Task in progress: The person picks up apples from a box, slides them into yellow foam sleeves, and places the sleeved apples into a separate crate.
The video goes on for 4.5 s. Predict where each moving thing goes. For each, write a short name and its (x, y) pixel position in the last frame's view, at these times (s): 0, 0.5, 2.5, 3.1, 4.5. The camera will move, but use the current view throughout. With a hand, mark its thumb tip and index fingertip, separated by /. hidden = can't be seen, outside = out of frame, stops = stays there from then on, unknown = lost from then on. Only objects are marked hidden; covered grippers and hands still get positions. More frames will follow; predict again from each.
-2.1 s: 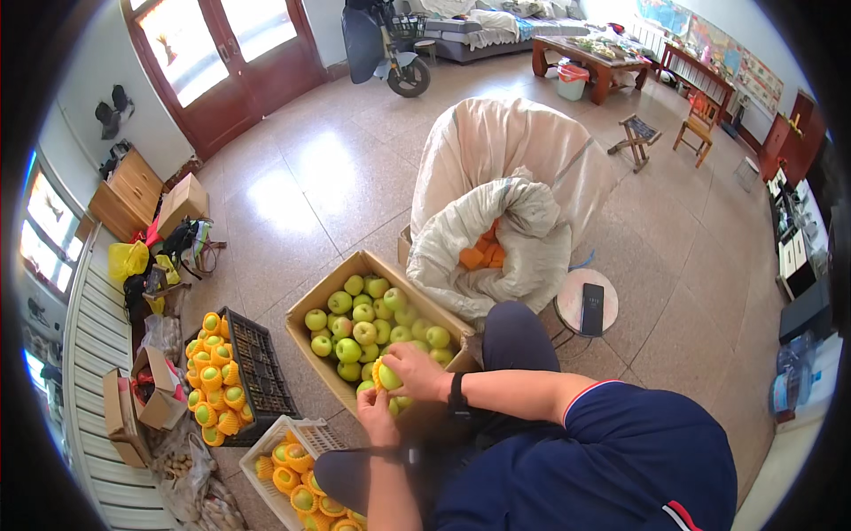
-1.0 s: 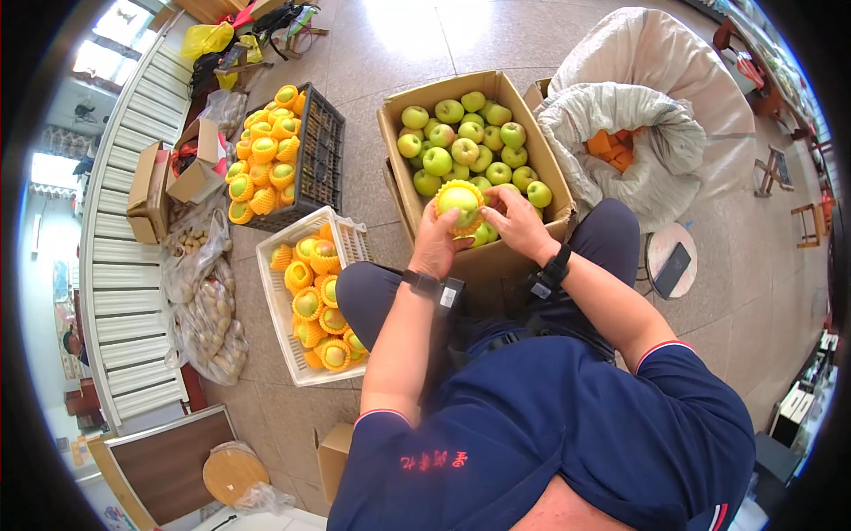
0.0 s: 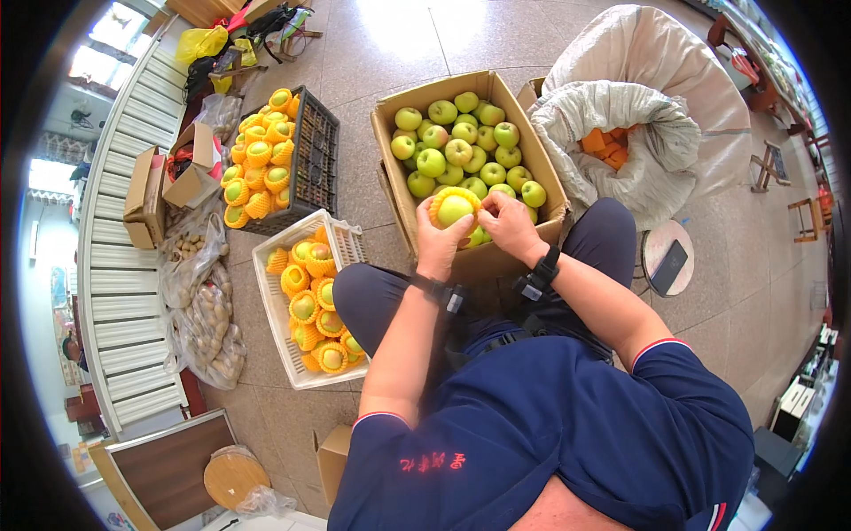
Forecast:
green apple: (455, 210) (458, 211) (285, 273) (294, 333) (305, 363)
yellow foam sleeve: (453, 211) (456, 213) (287, 265) (296, 334) (305, 363)
left hand: (470, 212)/(440, 193) (459, 209)/(442, 192) (318, 255)/(285, 252) (308, 323)/(284, 331) (318, 361)/(297, 365)

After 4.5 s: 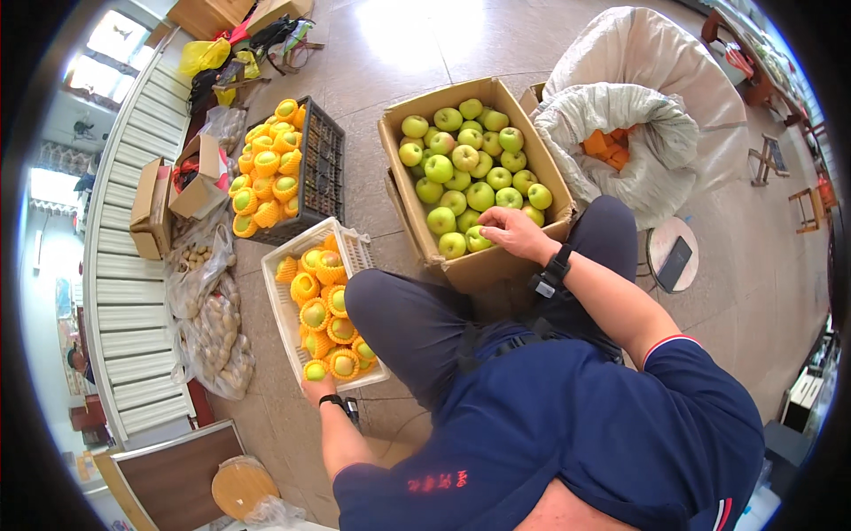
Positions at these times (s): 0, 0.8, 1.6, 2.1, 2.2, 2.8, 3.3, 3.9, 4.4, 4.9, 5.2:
yellow foam sleeve: hidden hidden hidden hidden hidden hidden (609, 161) (501, 179) (477, 210) stops
left hand: (328, 369)/(308, 375) (363, 209)/(367, 202) (455, 219)/(454, 214) (453, 223)/(452, 218) (454, 223)/(453, 218) (444, 229)/(443, 225) (469, 214)/(467, 210) (473, 212)/(472, 204) (460, 215)/(465, 205) (453, 220)/(458, 208) (465, 219)/(463, 204)
right hand: (482, 227)/(481, 220) (534, 160)/(528, 161) (598, 158)/(600, 153) (589, 161)/(594, 152) (589, 161)/(594, 151) (561, 151)/(571, 149) (619, 152)/(619, 149) (519, 184)/(513, 166) (480, 229)/(475, 207) (472, 236)/(468, 210) (480, 229)/(475, 207)

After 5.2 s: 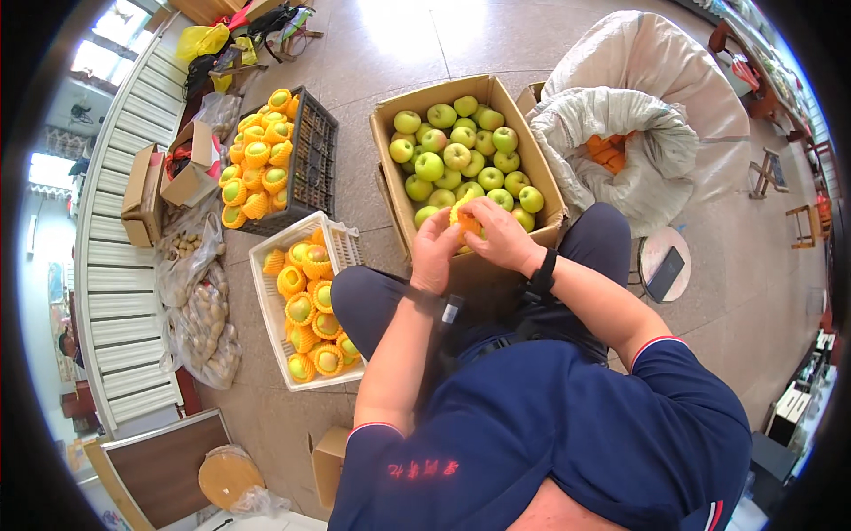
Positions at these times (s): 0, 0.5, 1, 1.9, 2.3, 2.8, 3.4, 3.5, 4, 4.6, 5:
left hand: (453, 220)/(452, 205) (456, 222)/(451, 205) (447, 223)/(447, 211) (437, 210)/(441, 209) (456, 214)/(446, 197) (458, 227)/(452, 199) (459, 224)/(448, 197) (461, 225)/(449, 197) (454, 220)/(441, 199) (448, 211)/(444, 201) (449, 214)/(448, 204)
right hand: (468, 231)/(464, 208) (470, 228)/(460, 212) (485, 218)/(479, 204) (482, 202)/(473, 202) (481, 198)/(472, 199) (479, 197)/(471, 196) (469, 224)/(467, 208) (468, 222)/(466, 209) (481, 204)/(480, 196) (494, 151)/(499, 125) (499, 152)/(500, 142)

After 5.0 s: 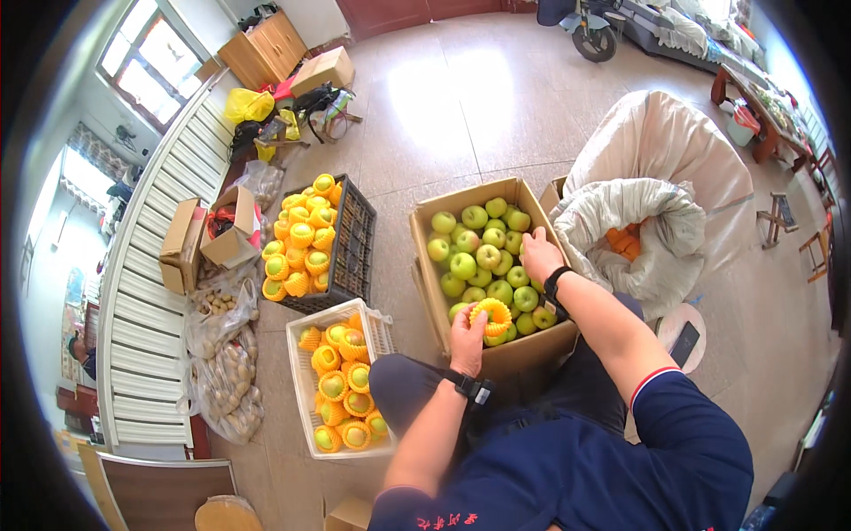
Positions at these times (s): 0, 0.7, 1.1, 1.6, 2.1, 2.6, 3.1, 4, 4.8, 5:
green apple with red blush: (531, 244) (522, 291) (500, 319) (501, 321) (501, 315) (496, 316) (491, 314) (490, 315) (496, 311) (497, 311)
left hand: (480, 309)/(478, 300) (481, 307)/(478, 298) (480, 307)/(475, 298) (482, 317)/(475, 296) (491, 321)/(481, 295) (495, 316)/(483, 294) (487, 314)/(480, 293) (493, 318)/(479, 293) (487, 325)/(479, 292) (493, 329)/(481, 293)
right hand: (525, 249)/(526, 240) (517, 287)/(512, 277) (503, 327)/(495, 298) (502, 329)/(495, 303) (503, 324)/(501, 294) (498, 325)/(498, 293) (507, 313)/(507, 300) (510, 311)/(508, 300) (495, 328)/(503, 288) (500, 328)/(505, 291)

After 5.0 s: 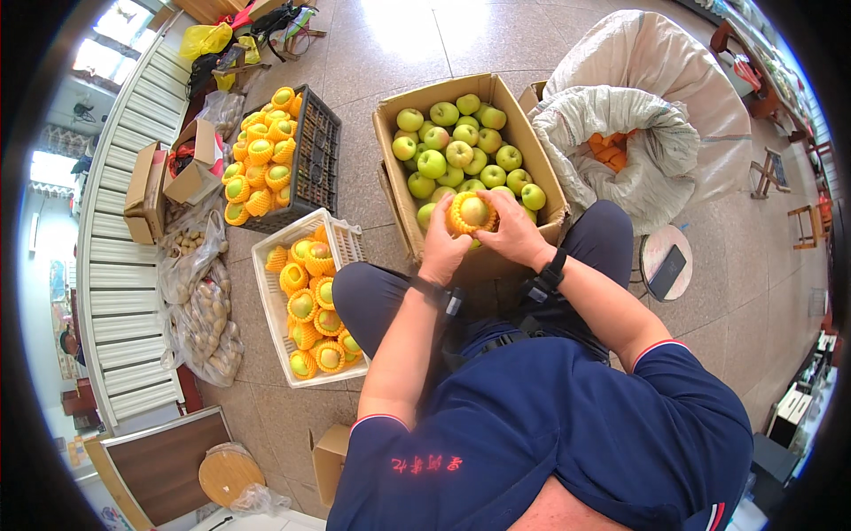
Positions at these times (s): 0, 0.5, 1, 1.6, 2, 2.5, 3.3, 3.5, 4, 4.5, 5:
yellow foam sleeve: (471, 214) (473, 218) (437, 208) (285, 288) (289, 318) (281, 319) (291, 312) (281, 321) (282, 318) stops
green apple with red blush: (472, 210) (474, 215) (436, 204) (282, 287) (287, 317) (280, 318) (289, 311) (280, 319) stops
left hand: (468, 231)/(454, 193) (481, 231)/(458, 196) (451, 212)/(425, 189) (291, 282)/(271, 280) (292, 315)/(272, 319) (286, 314)/(269, 321) (288, 315)/(278, 311) (296, 312)/(287, 308) (277, 236)/(279, 230) (457, 202)/(458, 198) (470, 228)/(465, 217)
right hand: (476, 230)/(481, 189) (492, 228)/(481, 191) (499, 199)/(494, 183) (500, 199)/(498, 183) (498, 200)/(500, 183) (500, 201)/(502, 184) (484, 210)/(490, 188) (484, 216)/(491, 194) (510, 183)/(509, 171) (618, 160)/(615, 155) (591, 145)/(598, 138)

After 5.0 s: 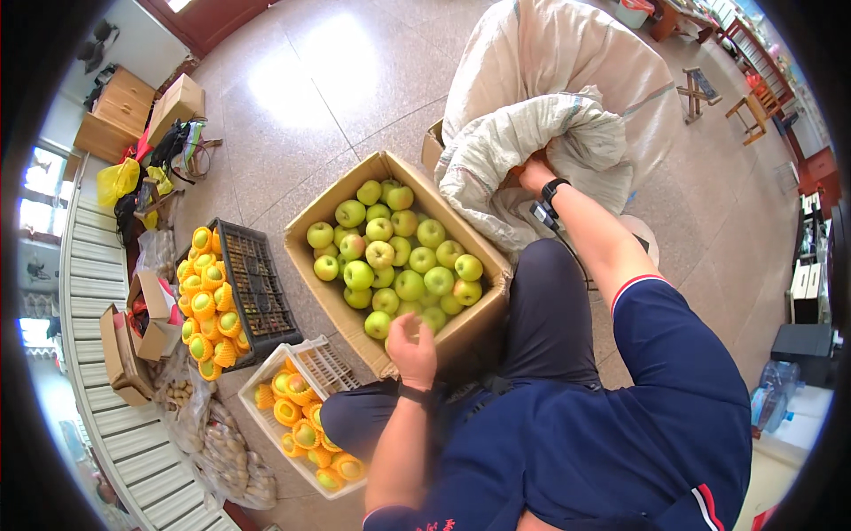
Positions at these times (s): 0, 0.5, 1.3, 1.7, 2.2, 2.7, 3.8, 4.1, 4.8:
yellow foam sleeve: hidden (525, 169) (458, 266) (426, 307) (418, 307) (416, 310) (413, 310) (423, 312) (423, 316)
left hand: (424, 317)/(415, 309) (419, 318)/(411, 309) (434, 313)/(418, 294) (422, 317)/(415, 293) (419, 316)/(407, 296) (402, 316)/(402, 305) (395, 317)/(392, 309) (397, 318)/(397, 310) (414, 321)/(403, 298)
right hand: (518, 162)/(523, 149) (527, 167)/(532, 161) (476, 257)/(472, 241) (436, 327)/(420, 300) (430, 316)/(414, 301) (440, 305)/(424, 294) (439, 301)/(421, 296) (438, 301)/(421, 296) (422, 287)/(413, 291)

